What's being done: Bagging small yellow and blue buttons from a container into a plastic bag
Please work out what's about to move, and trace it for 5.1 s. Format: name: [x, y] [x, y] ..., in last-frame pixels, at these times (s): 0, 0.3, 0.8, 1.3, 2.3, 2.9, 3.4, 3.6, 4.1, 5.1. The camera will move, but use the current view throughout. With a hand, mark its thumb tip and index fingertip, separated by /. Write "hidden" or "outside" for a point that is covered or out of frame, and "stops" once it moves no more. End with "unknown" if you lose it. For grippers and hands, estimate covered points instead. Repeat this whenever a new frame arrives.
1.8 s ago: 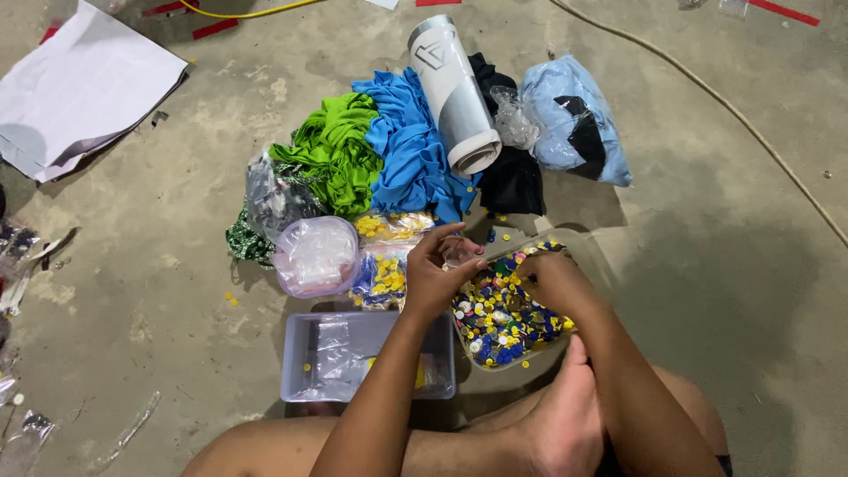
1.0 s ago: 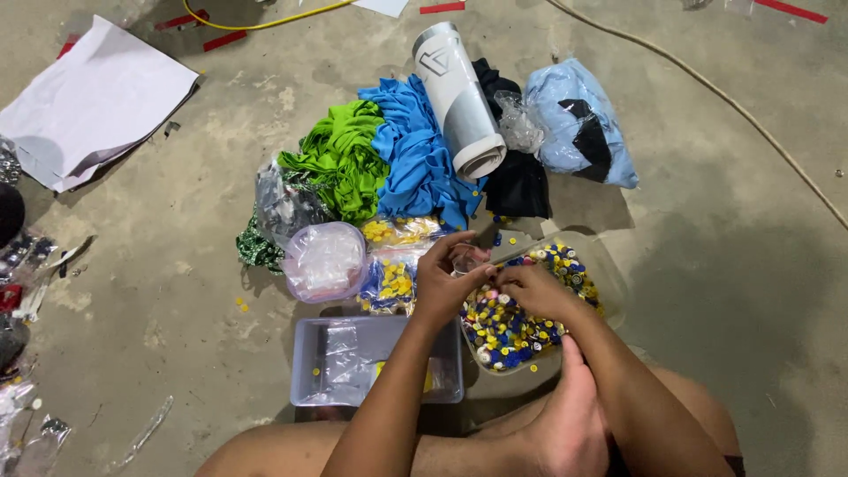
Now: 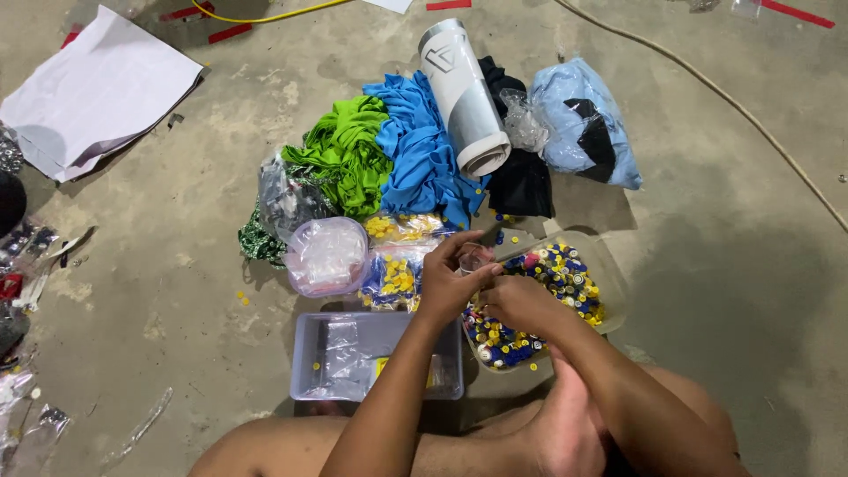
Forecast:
small clear plastic bag of yellow buttons: [472, 260] [470, 260] [484, 272] [471, 263] [469, 259] [466, 258] [472, 261] [471, 260] [473, 262] [493, 283]
left hand: [500, 269]/[481, 230] [496, 270]/[477, 231] [512, 298]/[498, 243] [504, 283]/[483, 232] [502, 277]/[481, 229] [498, 275]/[478, 228] [500, 277]/[484, 233] [499, 277]/[483, 233] [501, 278]/[485, 234] [525, 301]/[514, 249]
right hand: [482, 311]/[489, 310] [495, 298]/[495, 295] [527, 269]/[525, 256] [533, 293]/[535, 281] [523, 282]/[523, 273] [516, 315]/[519, 307] [515, 305]/[513, 300] [525, 302]/[520, 300] [507, 309]/[506, 302] [506, 268]/[491, 258]

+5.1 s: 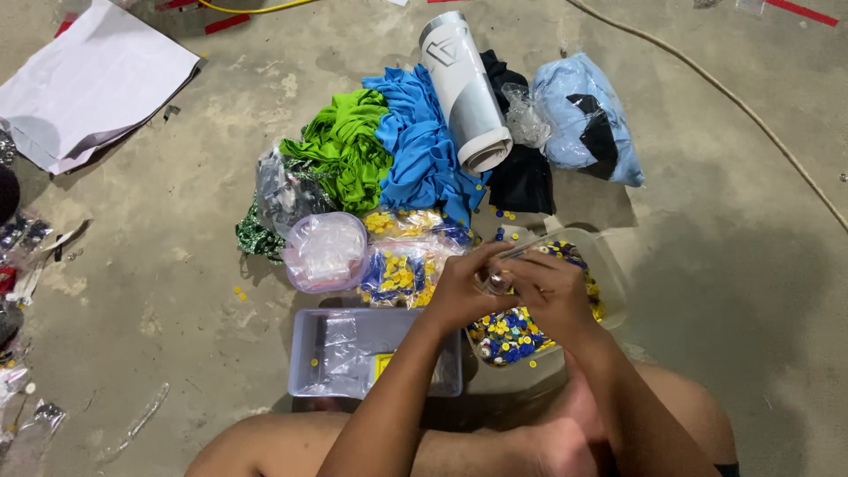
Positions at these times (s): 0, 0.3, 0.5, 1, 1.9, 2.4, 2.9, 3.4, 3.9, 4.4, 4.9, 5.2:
small clear plastic bag of yellow buttons: [494, 280] [495, 273] [497, 278] [497, 276] [453, 257] [457, 265] [457, 265] [456, 267] [453, 268] [455, 268] [465, 273] [482, 293]
left hand: [526, 298]/[516, 245] [518, 297]/[511, 243] [523, 304]/[522, 246] [505, 303]/[508, 277] [472, 236]/[465, 228] [450, 231]/[464, 232] [437, 229]/[458, 235] [429, 226]/[453, 236] [438, 227]/[445, 242] [450, 231]/[450, 246] [441, 226]/[456, 236] [484, 248]/[478, 260]
right hand: [507, 264]/[492, 255] [515, 283]/[496, 277] [527, 287]/[496, 295] [513, 278]/[496, 286] [519, 294]/[510, 286] [523, 290]/[518, 287] [521, 297]/[528, 294] [497, 333]/[481, 315] [528, 267]/[534, 255] [516, 309]/[504, 286] [530, 273]/[533, 263] [524, 276]/[530, 263]

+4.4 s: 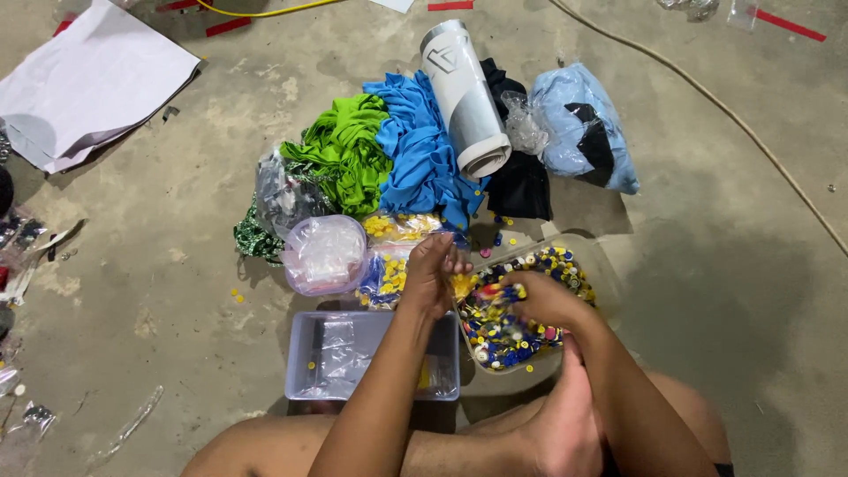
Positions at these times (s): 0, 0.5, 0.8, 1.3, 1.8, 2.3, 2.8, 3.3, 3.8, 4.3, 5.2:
small clear plastic bag of yellow buttons: [454, 272] [464, 276] [482, 297] [461, 282] [445, 274] [448, 274] [451, 275] [473, 268] [501, 287] [479, 279] [453, 268]
left hand: [450, 235]/[450, 250] [441, 230]/[456, 240] [484, 252]/[478, 264] [448, 237]/[451, 247] [432, 228]/[435, 239] [437, 231]/[438, 241] [447, 232]/[446, 243] [512, 290]/[491, 257] [525, 295]/[520, 259] [508, 281]/[493, 241] [442, 234]/[438, 221]
right hand: [515, 314]/[502, 290] [528, 278]/[531, 268] [523, 280]/[528, 268] [509, 295]/[512, 274] [557, 271]/[550, 259] [520, 284]/[519, 274] [505, 292]/[512, 284] [524, 276]/[522, 266] [509, 292]/[500, 273] [553, 261]/[550, 252] [531, 304]/[527, 303]

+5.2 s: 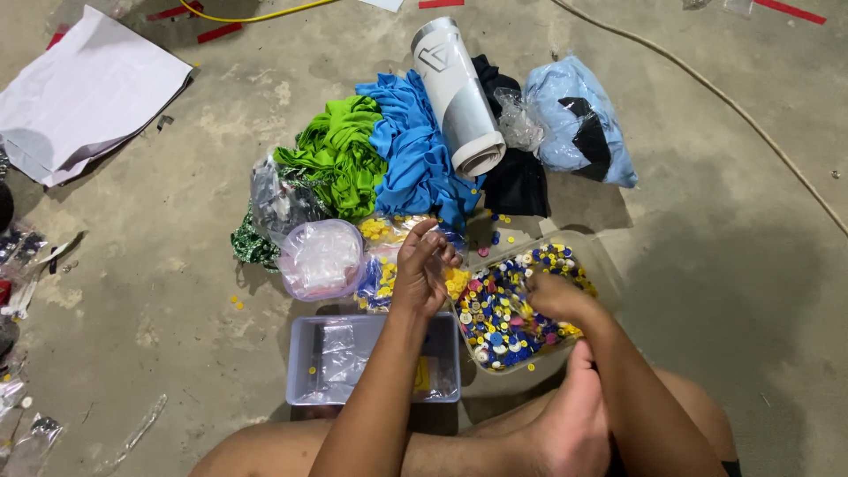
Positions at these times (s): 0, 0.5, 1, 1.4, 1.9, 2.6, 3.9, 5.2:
small clear plastic bag of yellow buttons: [448, 269] [449, 270] [450, 272] [450, 270] [452, 272] [456, 265] [489, 285] [490, 280]
left hand: [435, 236]/[432, 222] [436, 236]/[434, 223] [438, 235]/[437, 223] [437, 236]/[435, 225] [443, 237]/[441, 227] [491, 280]/[476, 244] [515, 290]/[513, 249] [517, 294]/[514, 255]
right hand: [530, 302]/[525, 301] [530, 292]/[525, 284] [487, 313]/[469, 295] [507, 290]/[501, 287] [465, 296]/[473, 289] [500, 270]/[493, 266] [492, 286]/[503, 281] [507, 288]/[510, 279]

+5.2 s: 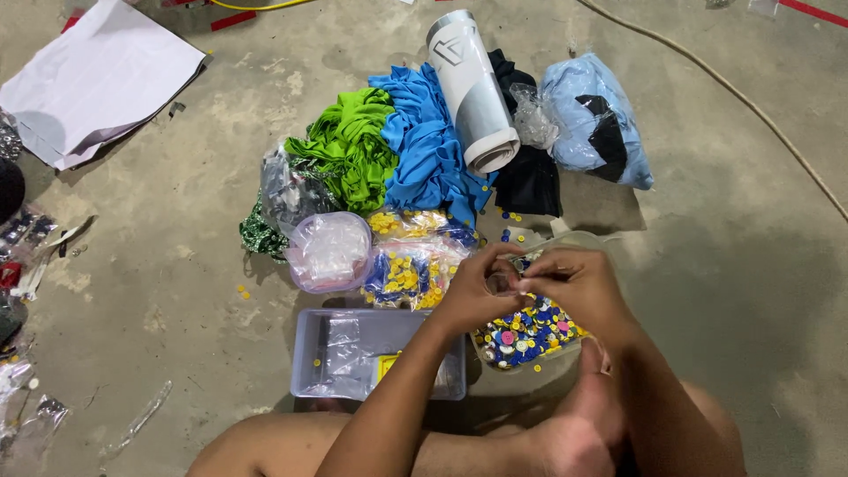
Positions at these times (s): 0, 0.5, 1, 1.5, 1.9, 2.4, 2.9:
small clear plastic bag of yellow buttons: [501, 278] [448, 249] [455, 253] [448, 247] [452, 248] stops
left hand: [528, 294]/[526, 254] [480, 249]/[456, 218] [484, 253]/[459, 218] [476, 247]/[454, 215] [480, 247]/[459, 216] stops
right hand: [517, 287]/[521, 278] [503, 283]/[529, 271] [492, 339]/[478, 288] [546, 286]/[542, 271] [525, 302]/[525, 286] [557, 308]/[563, 294] [537, 291]/[514, 280]

